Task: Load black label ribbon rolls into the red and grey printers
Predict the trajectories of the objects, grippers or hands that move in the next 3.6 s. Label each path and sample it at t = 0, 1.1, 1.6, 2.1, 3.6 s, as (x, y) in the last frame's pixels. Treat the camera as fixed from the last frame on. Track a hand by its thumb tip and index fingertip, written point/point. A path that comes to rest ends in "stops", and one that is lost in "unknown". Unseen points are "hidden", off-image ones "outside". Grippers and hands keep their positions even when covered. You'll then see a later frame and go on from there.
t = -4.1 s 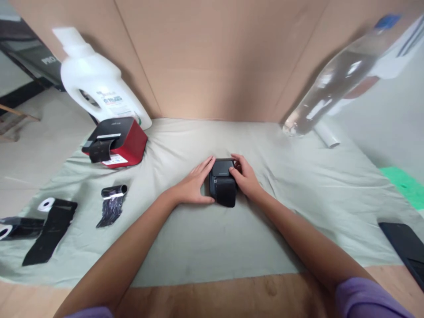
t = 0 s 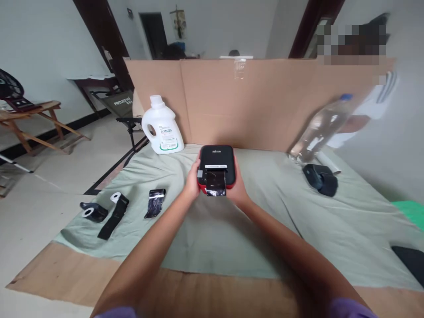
red printer with black lid: (217, 169) (241, 187) (242, 188) (243, 189) (243, 192)
glossy black ribbon roll: (215, 181) (240, 198) stops
left hand: (200, 158)/(204, 152) (227, 182)/(227, 168) (229, 186)/(228, 168) (229, 186)/(227, 167) (222, 179)/(227, 169)

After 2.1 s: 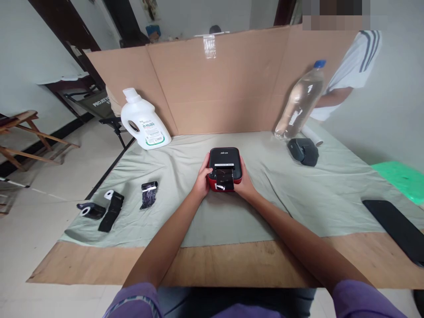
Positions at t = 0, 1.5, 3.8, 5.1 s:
glossy black ribbon roll: (224, 178) (225, 178) (133, 191) (120, 188)
black ribbon roll with white core: (111, 207) (111, 207) (111, 207) (183, 164)
left hand: (213, 169)/(210, 152) (205, 163)/(211, 153) (206, 165)/(211, 153) (186, 152)/(194, 149)
right hand: (223, 183)/(237, 153) (222, 183)/(238, 153) (117, 188)/(120, 185) (175, 165)/(179, 154)

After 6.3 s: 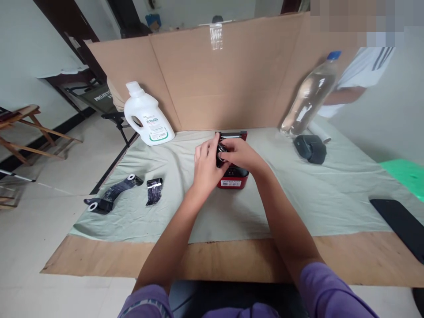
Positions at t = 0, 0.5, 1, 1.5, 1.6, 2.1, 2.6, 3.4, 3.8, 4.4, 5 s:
red printer with black lid: (233, 171) (233, 171) (233, 171) (233, 171) (233, 171) (231, 165) (232, 166) (232, 165) (232, 166) (232, 166) (167, 145)
black ribbon roll with white core: (222, 154) (233, 166) (230, 164) (231, 168) (231, 167) (232, 171) (229, 161) (229, 161) (229, 161) (225, 162) (150, 138)
left hand: (225, 161)/(220, 134) (239, 181)/(238, 168) (234, 175)/(233, 167) (234, 183)/(235, 172) (230, 181)/(234, 174) (229, 185)/(234, 180) unknown
right hand: (221, 155)/(224, 156) (239, 157)/(231, 159) (233, 155)/(226, 155) (231, 156)/(232, 160) (242, 137)/(242, 140) (244, 158)/(245, 151) (245, 162)/(243, 151) (248, 156)/(243, 152) (245, 162)/(242, 152) (241, 177)/(242, 156) (164, 158)/(170, 133)

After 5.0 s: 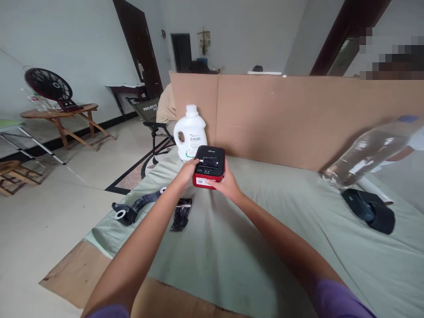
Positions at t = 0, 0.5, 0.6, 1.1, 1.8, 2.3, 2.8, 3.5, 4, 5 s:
small grey printer: (366, 208) (366, 208) (366, 208) (356, 197) (281, 199) (271, 201) (274, 207) stops
red printer with black lid: (209, 167) (195, 166) stops
black ribbon roll with white core: (210, 162) (194, 161) (196, 160) hidden hidden hidden hidden hidden hidden hidden
right hand: (206, 181)/(217, 157) (192, 174)/(201, 159) (197, 176)/(204, 161) (341, 198)/(354, 194) (272, 203)/(296, 189) (261, 206)/(285, 191) (286, 200)/(290, 192) (288, 198)/(281, 192) (286, 197)/(281, 191) (266, 211)/(285, 188)

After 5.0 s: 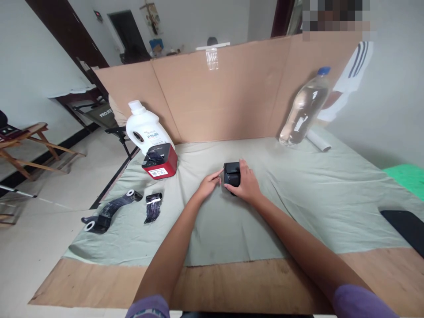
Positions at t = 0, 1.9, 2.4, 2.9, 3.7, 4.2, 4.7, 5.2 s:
black ribbon roll with long tail: (233, 180) (234, 178) (146, 205) (125, 210) (120, 216) stops
black ribbon roll with short tail: (96, 224) (96, 224) (96, 224) (96, 224) (89, 223) (86, 225) (67, 220) (189, 174)
left hand: (219, 178)/(223, 169) (233, 168)/(233, 162) (151, 198)/(146, 192) (128, 208)/(130, 197) (95, 222)/(91, 221) (95, 224)/(98, 220) (73, 222)/(71, 216) (198, 180)/(195, 174)

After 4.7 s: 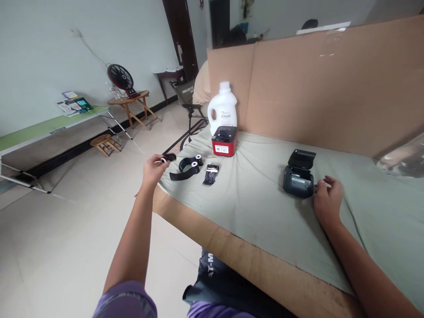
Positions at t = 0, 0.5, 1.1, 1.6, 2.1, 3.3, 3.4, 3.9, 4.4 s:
small grey printer: (299, 178) (299, 178) (299, 178) (299, 178) (299, 178) (294, 181) (296, 182) (315, 177) outside
black ribbon roll with short tail: (165, 159) (269, 159) (289, 175) (299, 181) (297, 182) (300, 196) (300, 196) hidden hidden
left hand: (168, 161)/(167, 157) (275, 167)/(269, 162) (285, 185)/(287, 196) (303, 200)/(294, 211) (302, 199)/(294, 207) (302, 208)/(307, 216) (303, 214)/(307, 222) (310, 238)/(308, 244) (307, 238)/(304, 244)
right hand: (317, 182)/(324, 175) (274, 163)/(268, 161) (296, 168)/(291, 163) (304, 171)/(297, 165) (302, 172)/(300, 169) (300, 176)/(299, 167) (301, 175)/(306, 167) (307, 181)/(316, 165) (417, 199)/outside

